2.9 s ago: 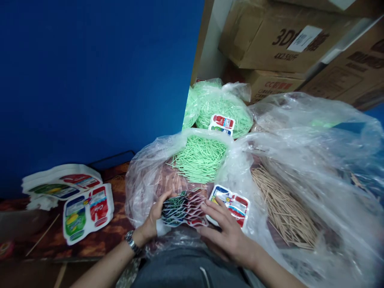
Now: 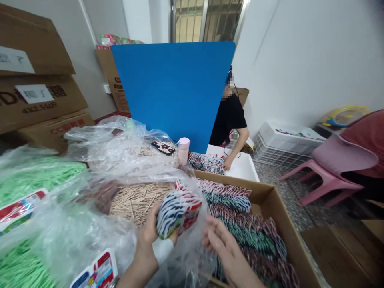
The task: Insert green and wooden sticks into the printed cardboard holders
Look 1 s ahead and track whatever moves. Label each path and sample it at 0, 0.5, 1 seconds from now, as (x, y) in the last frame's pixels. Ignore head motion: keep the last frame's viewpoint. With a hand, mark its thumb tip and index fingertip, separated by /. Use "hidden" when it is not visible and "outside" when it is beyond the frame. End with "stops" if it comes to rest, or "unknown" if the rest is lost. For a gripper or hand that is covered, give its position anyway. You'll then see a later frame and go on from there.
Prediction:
thick stack of printed packets: (179, 212) (202, 226) (210, 230)
left hand: (174, 224)/(163, 203) (204, 249)/(211, 240) (213, 255)/(219, 248)
right hand: (210, 232)/(202, 219) (215, 217)/(192, 230) (214, 224)/(207, 226)

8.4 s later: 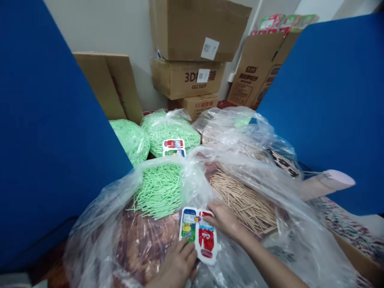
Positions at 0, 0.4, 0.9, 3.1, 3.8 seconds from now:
printed soda-bottle packets: (198, 232) (199, 232) (190, 231) (203, 222) (224, 191)
left hand: (198, 268)/(197, 252) (193, 264)/(197, 247) (200, 238)/(198, 215) (218, 227)/(213, 229) (236, 201)/(233, 197)
right hand: (204, 216)/(209, 214) (212, 212)/(204, 208) (194, 208)/(193, 217) (260, 204)/(256, 206) (240, 206)/(242, 217)

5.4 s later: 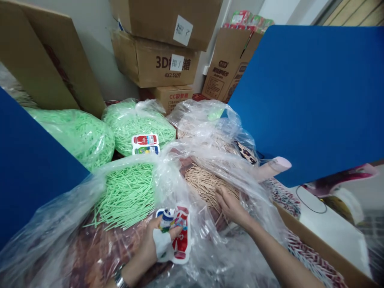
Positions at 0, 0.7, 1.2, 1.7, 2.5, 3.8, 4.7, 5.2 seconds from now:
printed soda-bottle packets: (172, 222) (175, 213) (162, 220) (137, 253) (87, 224) (85, 221) (115, 207) (124, 205)
small bunch of wooden sticks: (221, 196) (194, 192) hidden hidden hidden hidden hidden hidden
small bunch of green sticks: hidden hidden hidden hidden hidden (148, 203) (141, 180) (131, 181)
left hand: (180, 228)/(176, 227) (183, 222)/(180, 219) (168, 224)/(160, 231) (147, 251)/(139, 267) (87, 244)/(75, 260) (86, 236)/(74, 253) (113, 227)/(107, 240) (123, 222)/(120, 231)
right hand: (215, 196)/(213, 198) (191, 195)/(185, 195) (168, 218)/(161, 195) (138, 251)/(145, 253) (133, 219)/(133, 220) (150, 209)/(149, 209) (136, 177)/(136, 180) (120, 190)/(116, 197)

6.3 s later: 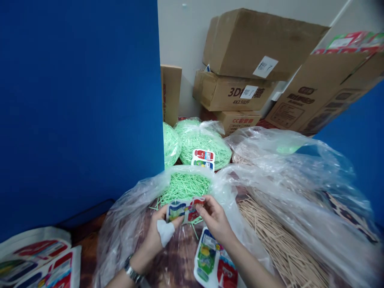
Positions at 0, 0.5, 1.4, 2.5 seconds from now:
printed soda-bottle packets: (185, 210) (178, 220) (170, 214) (185, 224)
left hand: (184, 217)/(182, 206) (170, 229)/(165, 230) (169, 223)/(169, 220) (179, 232)/(185, 232)
right hand: (198, 205)/(198, 205) (189, 215)/(191, 213) (199, 212)/(195, 210) (192, 222)/(189, 214)

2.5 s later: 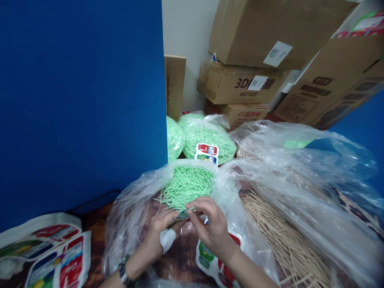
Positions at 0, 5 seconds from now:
printed soda-bottle packets: (187, 214) (166, 195)
printed soda-bottle packets: (218, 258) (239, 254)
left hand: (182, 222)/(188, 222) (232, 273)/(223, 266)
right hand: (194, 213)/(192, 205) (305, 279)/(304, 269)

